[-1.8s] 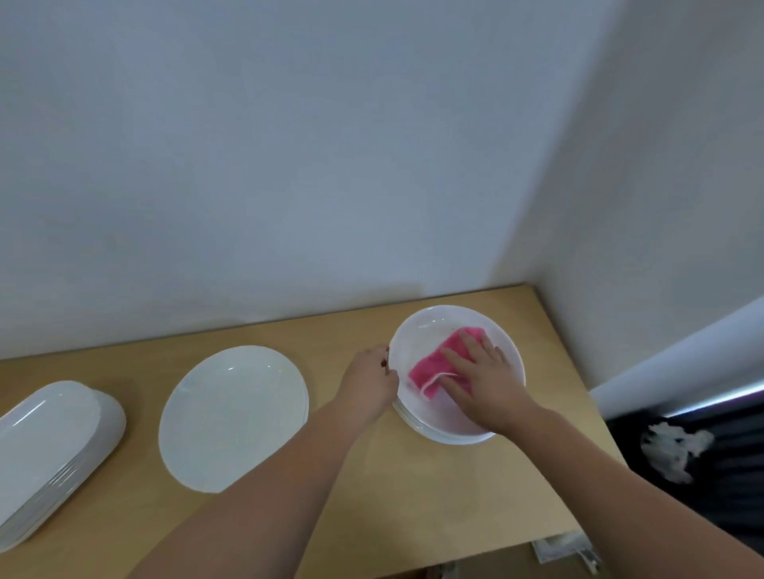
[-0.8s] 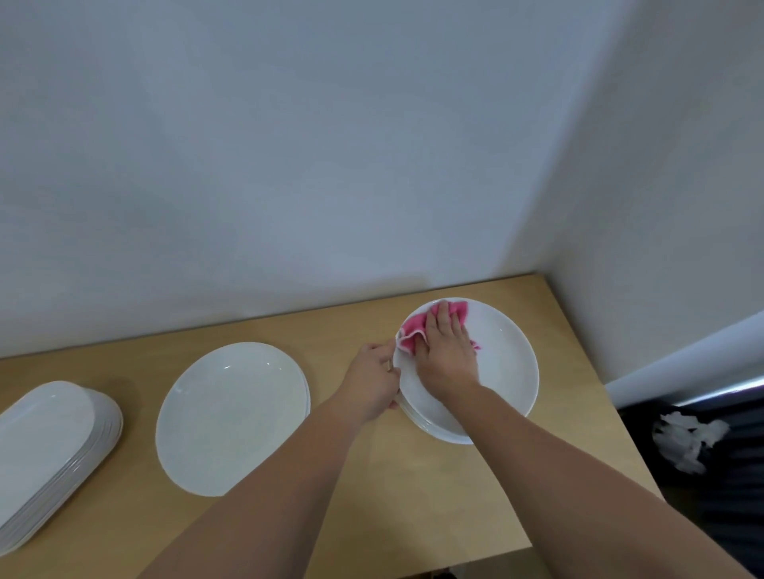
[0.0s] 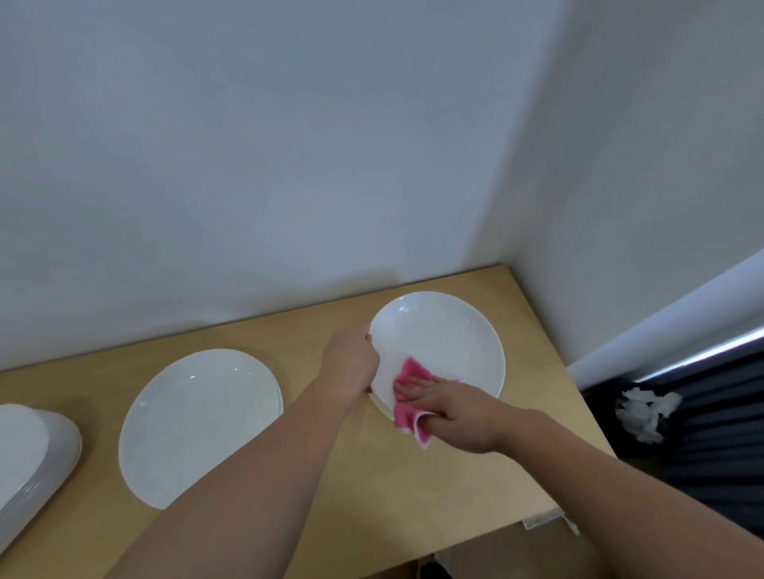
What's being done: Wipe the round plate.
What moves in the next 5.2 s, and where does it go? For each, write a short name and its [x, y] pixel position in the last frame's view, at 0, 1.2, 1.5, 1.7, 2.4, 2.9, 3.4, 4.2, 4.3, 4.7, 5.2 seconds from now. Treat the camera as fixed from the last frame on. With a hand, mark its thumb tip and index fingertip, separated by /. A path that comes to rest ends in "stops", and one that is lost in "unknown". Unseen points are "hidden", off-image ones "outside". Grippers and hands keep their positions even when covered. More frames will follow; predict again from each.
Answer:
pink cloth: [414, 400] [463, 304] [473, 291] [497, 290] [465, 323] [523, 276] [468, 265] [311, 315] [313, 316] [310, 328] [345, 328]
round white plate: [437, 357] [438, 353] [440, 353] [439, 353] [437, 351] [436, 350] [349, 327] [184, 421] [187, 424] [194, 427] [199, 428]
left hand: [358, 345]/[372, 344] [364, 342]/[377, 331] [363, 343]/[377, 336] [366, 346]/[376, 337] [368, 343]/[377, 337] [368, 342]/[376, 329] [260, 350]/[282, 334] [105, 477]/[113, 450] [110, 479]/[118, 452] [111, 483]/[131, 460] [146, 431]/[142, 399]
right hand: [422, 417]/[394, 400] [459, 328]/[449, 295] [481, 313]/[474, 302] [498, 310]/[495, 293] [467, 340]/[458, 330] [523, 302]/[521, 298] [460, 273]/[452, 260] [306, 325]/[293, 318] [308, 328]/[295, 319] [310, 335]/[291, 332] [348, 323]/[331, 315]

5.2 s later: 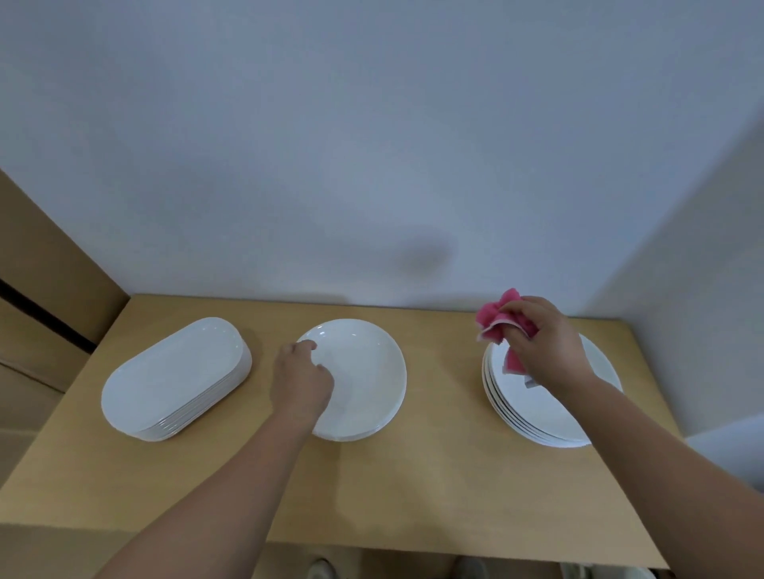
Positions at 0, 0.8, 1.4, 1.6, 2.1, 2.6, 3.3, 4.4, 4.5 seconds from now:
pink cloth: [504, 325] [550, 380] [548, 354] [522, 343] [515, 356] [530, 409] [587, 411] [580, 364] [568, 350]
left hand: [315, 365]/[313, 342] [488, 370]/[486, 363] [499, 370]/[530, 346] [495, 369]/[506, 341] [500, 348]/[517, 348] [491, 351]/[506, 339] stops
right hand: [505, 322]/[496, 311] [549, 394]/[547, 369] [548, 366]/[545, 336] [509, 349]/[524, 324] [497, 366]/[499, 335] [527, 420]/[505, 411] [589, 428]/[568, 396] [550, 373]/[563, 348] [539, 357]/[553, 333]

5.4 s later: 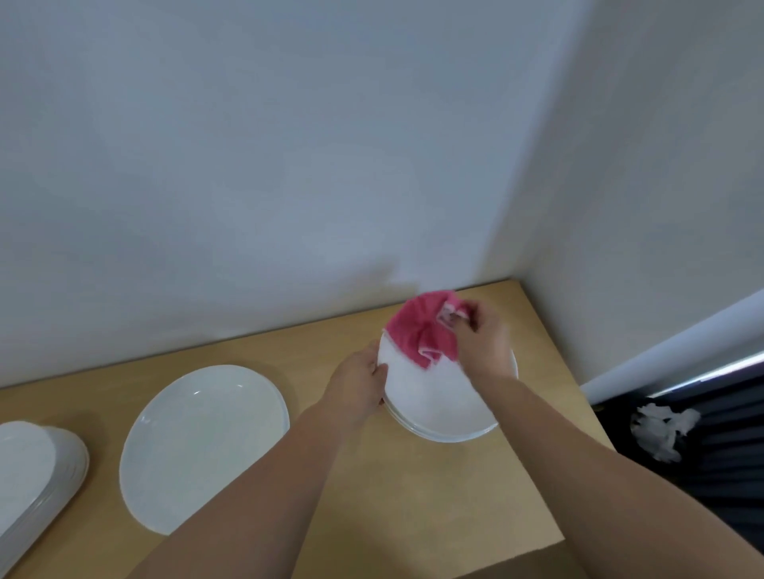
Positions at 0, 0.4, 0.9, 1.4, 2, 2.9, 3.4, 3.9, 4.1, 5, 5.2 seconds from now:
pink cloth: [426, 327] [488, 320] [420, 352] [412, 327] [532, 322] [425, 335] [334, 376] [337, 382] [342, 377] [459, 382] [486, 385]
round white plate: [448, 368] [445, 369] [447, 369] [447, 370] [445, 371] [287, 375] [201, 437] [198, 443] [201, 443] [198, 449] [198, 449]
left hand: [382, 364]/[395, 340] [387, 373]/[380, 350] [387, 377]/[390, 355] [383, 374]/[390, 353] [378, 375]/[374, 356] [203, 410]/[196, 397] [123, 487]/[114, 480] [119, 492]/[114, 481] [120, 487]/[113, 483] [284, 393]/[286, 374] [344, 387]/[348, 385]
right hand: [447, 316]/[446, 310] [491, 305]/[491, 290] [416, 369]/[411, 341] [426, 359]/[407, 318] [540, 343]/[529, 336] [425, 338]/[411, 307] [331, 381]/[320, 351] [332, 389]/[324, 360] [339, 381]/[328, 357] [455, 355]/[440, 339] [479, 393]/[474, 364]

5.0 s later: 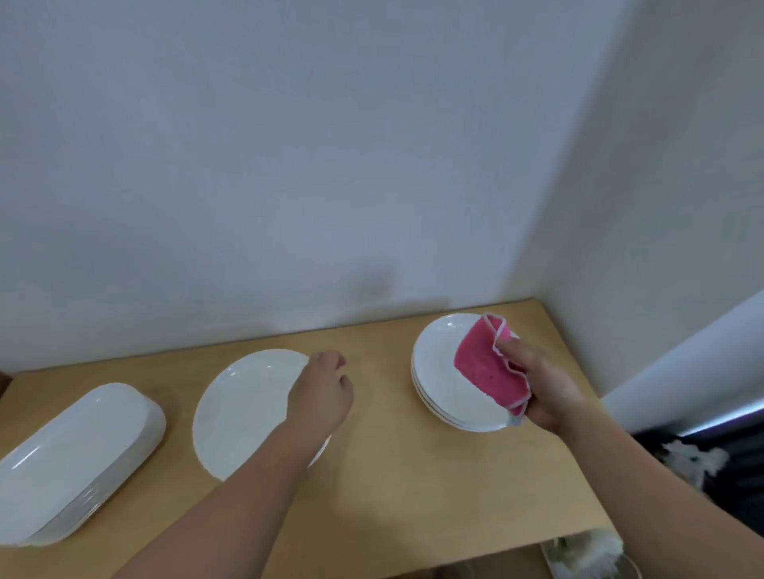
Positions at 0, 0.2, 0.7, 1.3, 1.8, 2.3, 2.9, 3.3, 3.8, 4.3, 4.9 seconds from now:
pink cloth: [492, 364] [514, 374] [484, 387] [480, 371] [470, 339] [488, 349] [448, 333] [434, 377] [489, 410] [507, 366] [471, 319]
left hand: [339, 373]/[340, 358] [389, 373]/[391, 372] [423, 386]/[429, 365] [425, 387]/[438, 351] [430, 388]/[440, 354] [442, 379]/[449, 345] [426, 383]/[438, 339] [427, 349]/[438, 357] [430, 367]/[442, 347] [423, 368]/[435, 348] [419, 368]/[425, 343]
right hand: [490, 339]/[476, 330] [508, 379]/[503, 358] [495, 391]/[478, 363] [480, 395]/[463, 357] [468, 364]/[454, 329] [484, 366]/[474, 332] [442, 356]/[433, 321] [431, 384]/[415, 373] [513, 417]/[477, 415] [519, 387]/[497, 355] [489, 340]/[481, 328]

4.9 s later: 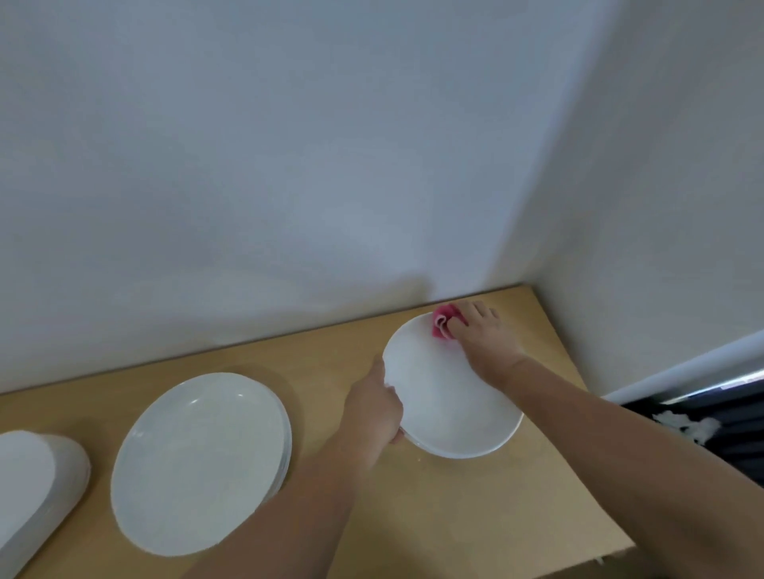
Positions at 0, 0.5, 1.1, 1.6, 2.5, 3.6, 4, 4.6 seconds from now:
pink cloth: [448, 321] [497, 324] [463, 314] [221, 411] [189, 369] [462, 359] [462, 369] [460, 346]
round white plate: [454, 383] [454, 380] [421, 374] [303, 403] [180, 469] [190, 462] stops
left hand: [386, 388]/[393, 354] [389, 381]/[394, 352] [353, 382]/[354, 349] [222, 431]/[215, 409] [92, 529]/[92, 488] [327, 412]/[329, 392] [385, 405]/[401, 375] [386, 406]/[407, 371]
right hand: [469, 346]/[459, 333] [509, 337]/[498, 329] [480, 328]/[475, 319] [239, 431]/[227, 417] [207, 385]/[209, 383] [471, 370]/[458, 359] [468, 379]/[467, 368] [458, 375]/[454, 327]

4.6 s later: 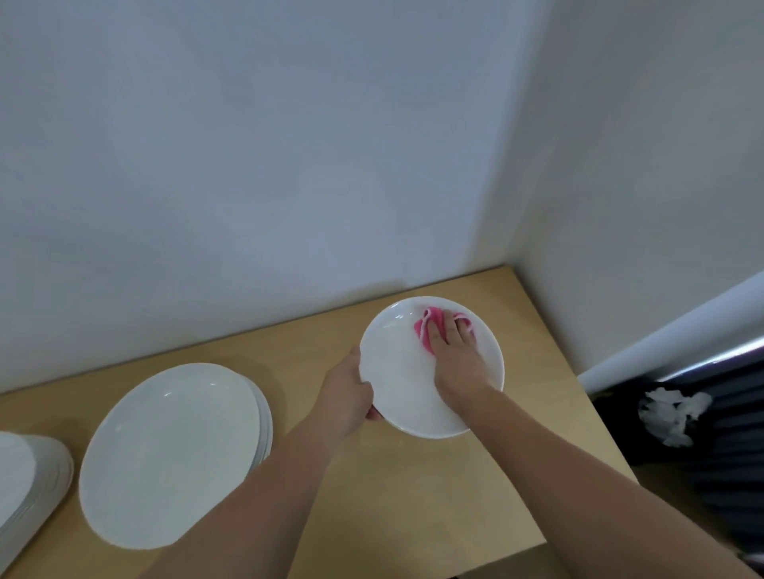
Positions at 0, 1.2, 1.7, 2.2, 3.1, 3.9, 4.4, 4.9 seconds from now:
pink cloth: [441, 328] [461, 402] [454, 343] [421, 386] [482, 402] [511, 355] [435, 348] [315, 394]
round white plate: [432, 367] [431, 367] [429, 365] [430, 365] [429, 372] [437, 370] [285, 378] [132, 460]
left hand: [365, 390]/[385, 354] [365, 381]/[386, 346] [360, 380]/[381, 351] [364, 380]/[384, 345] [370, 378]/[363, 395] [362, 382]/[361, 365] [203, 430]/[192, 415] [70, 528]/[66, 506]
right hand: [439, 357]/[434, 309] [472, 420]/[432, 397] [455, 368]/[445, 326] [444, 400]/[398, 381] [499, 407]/[460, 404] [533, 360]/[492, 356] [447, 342]/[404, 332] [333, 388]/[284, 389]

